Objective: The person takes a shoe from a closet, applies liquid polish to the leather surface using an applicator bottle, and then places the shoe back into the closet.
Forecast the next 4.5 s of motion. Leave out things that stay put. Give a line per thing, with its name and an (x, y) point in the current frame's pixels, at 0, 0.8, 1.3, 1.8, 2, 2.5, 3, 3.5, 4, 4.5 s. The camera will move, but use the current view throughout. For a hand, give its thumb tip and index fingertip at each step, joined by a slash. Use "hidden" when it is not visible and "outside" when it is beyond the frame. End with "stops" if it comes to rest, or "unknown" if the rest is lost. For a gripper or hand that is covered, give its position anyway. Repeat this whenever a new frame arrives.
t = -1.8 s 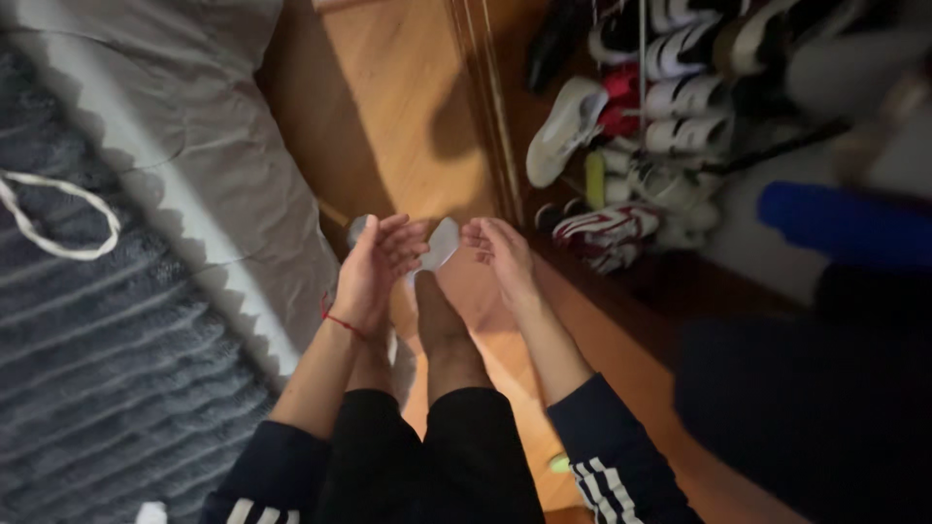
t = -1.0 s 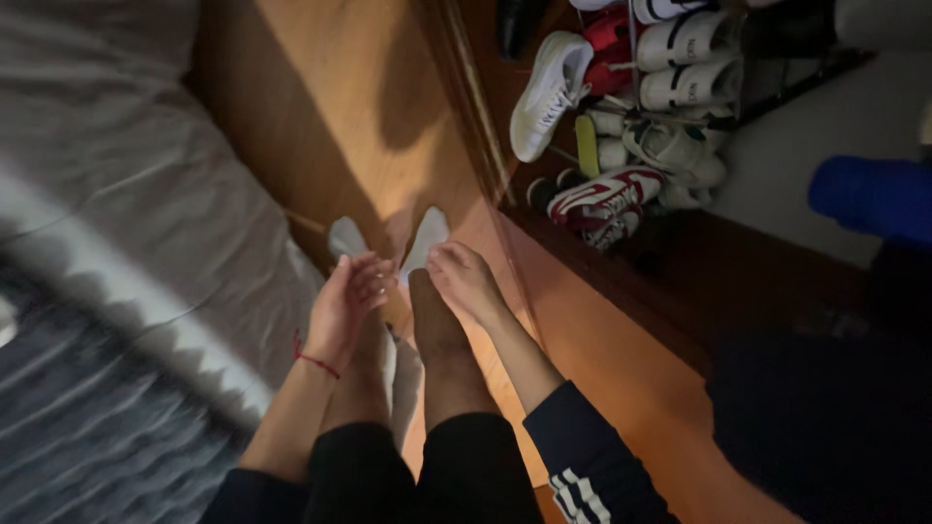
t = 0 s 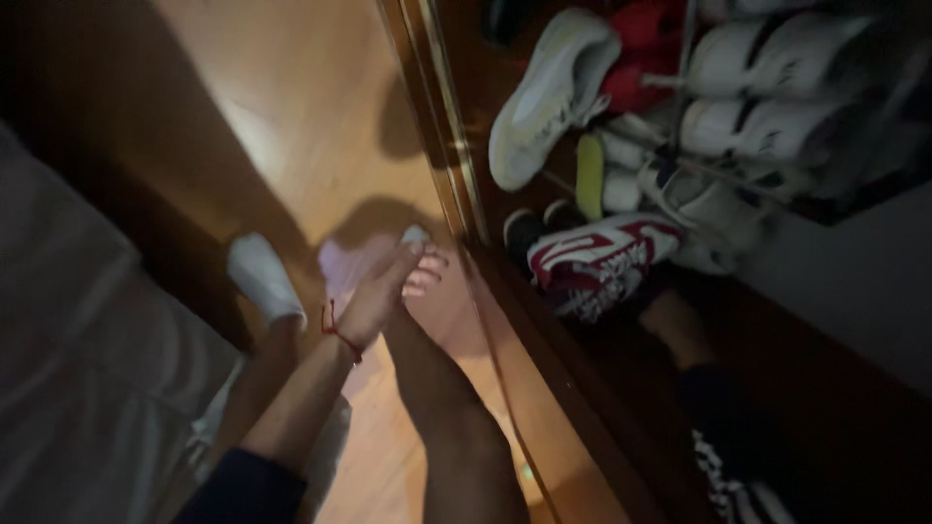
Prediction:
left hand: (418, 253)/(439, 256) outside unknown

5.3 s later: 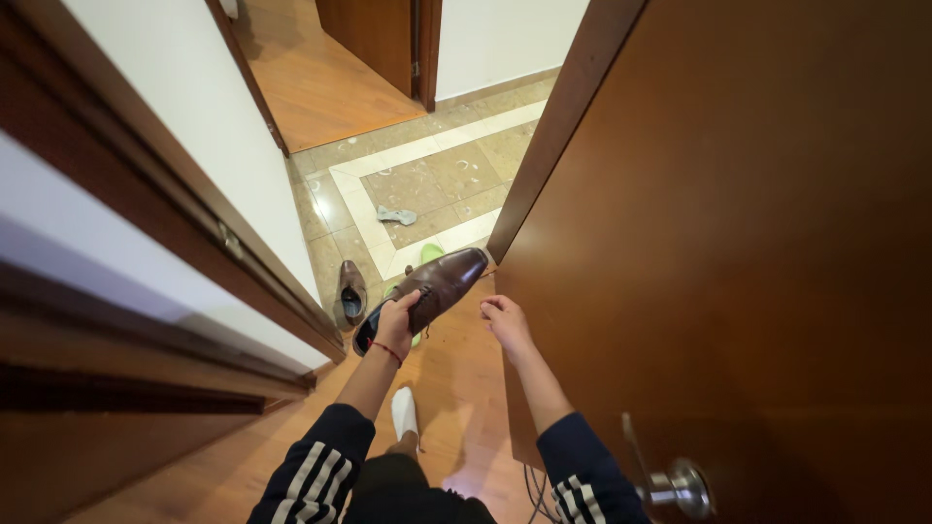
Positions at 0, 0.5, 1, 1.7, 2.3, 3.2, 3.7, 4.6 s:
brown leather dress shoe: (425, 294) (401, 218) (378, 201) (361, 268) (369, 290) (375, 148) (358, 32) outside
brown shoe polish applicator bottle: (409, 271) (409, 271) (409, 271) (409, 271) (412, 271) (429, 93) (425, 39) (85, 443)
left hand: (416, 292)/(422, 286) (393, 217)/(399, 212) (369, 204)/(368, 198) (348, 273)/(350, 275) (356, 294)/(356, 297) (364, 164)/(369, 156) (388, 1)/outside outside
right hand: (485, 306)/(481, 305) (474, 242)/(472, 245) (466, 221)/(465, 224) (444, 281)/(448, 281) (411, 283)/(419, 276) (421, 96)/(427, 93) (416, 41)/(420, 30) (102, 458)/(63, 449)

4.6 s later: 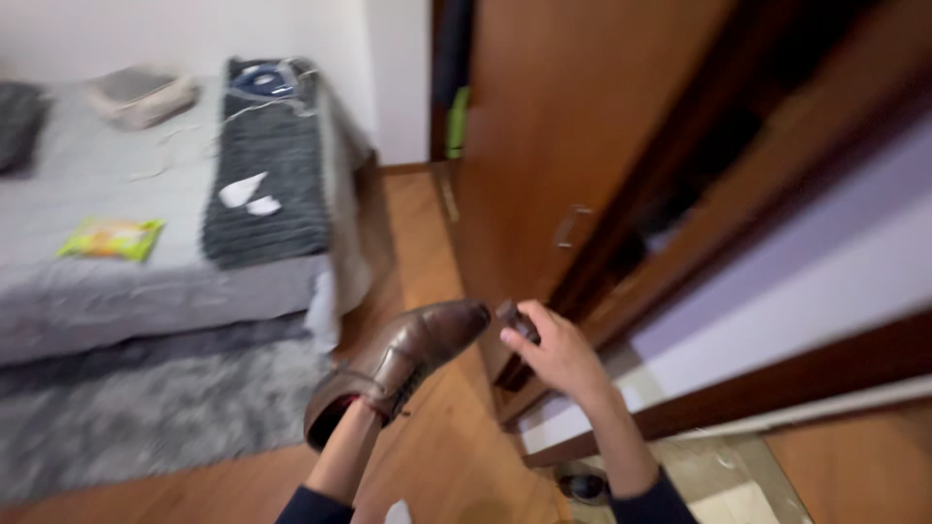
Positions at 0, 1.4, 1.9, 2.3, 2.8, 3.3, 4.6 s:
brown leather dress shoe: (396, 364) (133, 350) (94, 339) (104, 351) (90, 360) (71, 358) (114, 364)
brown shoe polish applicator bottle: (518, 326) (276, 243) (217, 239) (223, 249) (204, 244) (185, 227) (155, 207)
left hand: (440, 321)/(459, 316) (155, 292)/(154, 276) (112, 270)/(107, 254) (117, 290)/(114, 277) (105, 292)/(110, 278) (79, 270)/(82, 259) (115, 285)/(139, 279)
right hand: (505, 332)/(515, 311) (212, 253)/(239, 259) (182, 253)/(192, 237) (162, 260)/(190, 260) (168, 260)/(178, 242) (162, 207)/(143, 199) (122, 187)/(125, 161)

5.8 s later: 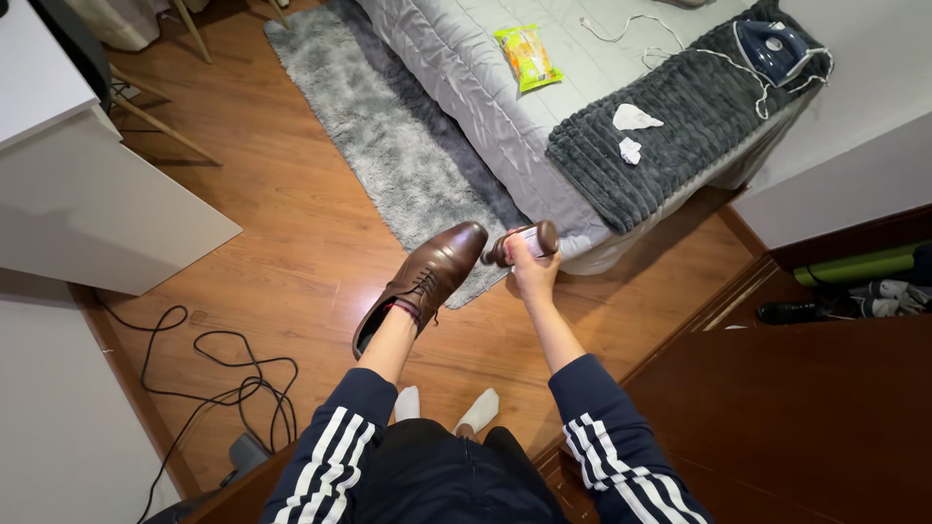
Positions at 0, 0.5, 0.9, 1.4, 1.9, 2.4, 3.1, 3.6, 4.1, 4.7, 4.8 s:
brown leather dress shoe: (424, 282) (430, 271) (434, 274) (436, 273) (439, 268) (444, 257) (440, 259) (423, 267) stops
brown shoe polish applicator bottle: (523, 245) (528, 252) (524, 245) (528, 235) (506, 273) (528, 248) (532, 227) (516, 239) (527, 233) (523, 224) (504, 237)
left hand: (478, 236)/(474, 257) (484, 228)/(481, 248) (482, 220)/(486, 229) (487, 223)/(482, 222) (486, 216)/(485, 214) (491, 215)/(488, 206) (492, 223)/(495, 232) (500, 237)/(508, 225) (488, 241)/(497, 244) (499, 247)/(501, 237) (496, 246)/(497, 235)
right hand: (514, 235)/(515, 232) (522, 236)/(523, 230) (517, 233)/(524, 225) (519, 229)/(526, 220) (489, 266)/(494, 255) (511, 243)/(515, 230) (520, 222)/(524, 208) (506, 235)/(508, 222) (506, 223)/(510, 211) (502, 218)/(504, 211) (483, 232)/(486, 223)

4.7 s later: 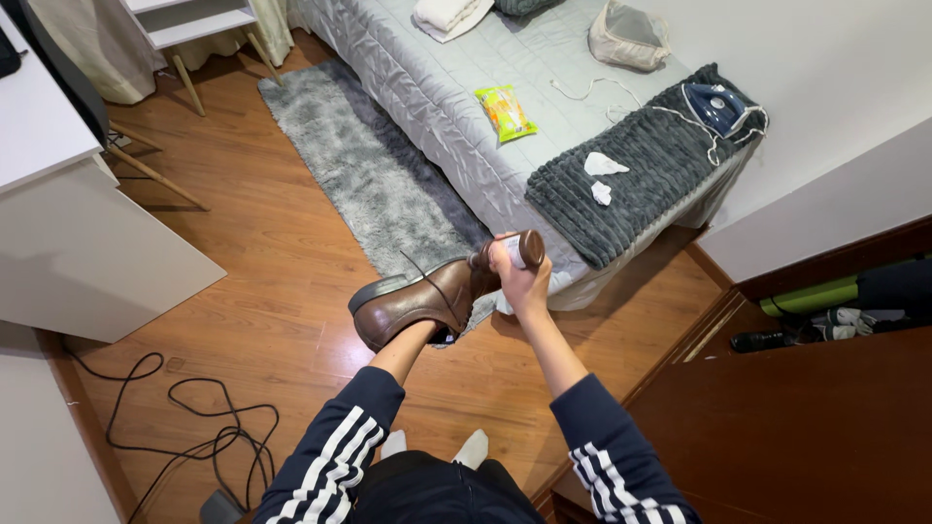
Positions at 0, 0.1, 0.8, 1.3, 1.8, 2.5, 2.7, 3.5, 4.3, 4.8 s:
brown leather dress shoe: (417, 303) (417, 303) (418, 305) (416, 305) (412, 305) (419, 287) (417, 284) (419, 295) (431, 303) (448, 290)
brown shoe polish applicator bottle: (511, 253) (494, 265) (486, 261) (475, 270) (469, 266) (515, 262) (508, 270) (501, 267) (479, 274) (541, 266)
left hand: (488, 278)/(489, 269) (485, 277)/(486, 267) (497, 275)/(500, 264) (486, 280)/(488, 269) (480, 287)/(482, 275) (476, 287)/(478, 276) (493, 287)/(483, 286) (500, 287)/(501, 275) (497, 280)/(499, 273) (519, 278)/(528, 283)
right hand: (492, 248)/(493, 242) (475, 261)/(477, 252) (473, 257)/(476, 252) (465, 265)/(467, 259) (457, 258)/(456, 267) (503, 253)/(506, 253) (497, 264)/(500, 259) (484, 258)/(488, 257) (462, 274)/(463, 265) (530, 259)/(533, 268)

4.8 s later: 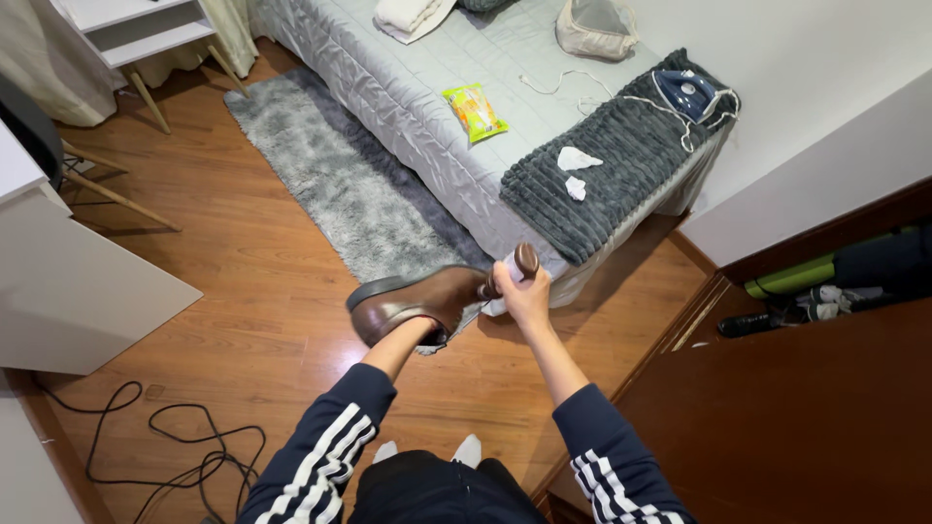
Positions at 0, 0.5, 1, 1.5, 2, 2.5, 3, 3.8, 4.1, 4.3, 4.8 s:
brown leather dress shoe: (415, 303) (350, 249) (231, 161) (157, 158) (143, 400) outside outside outside outside outside outside
brown shoe polish applicator bottle: (510, 271) (432, 219) (321, 157) (212, 123) (157, 317) outside outside outside outside outside outside
left hand: (487, 285)/(497, 289) (394, 212)/(408, 206) (253, 113)/(256, 98) (135, 113)/(111, 97) (33, 384)/(48, 381) outside outside outside outside outside outside
right hand: (498, 265)/(502, 273) (422, 214)/(426, 204) (303, 154)/(307, 146) (199, 129)/(194, 114) (148, 330)/(128, 328) outside outside outside outside outside outside

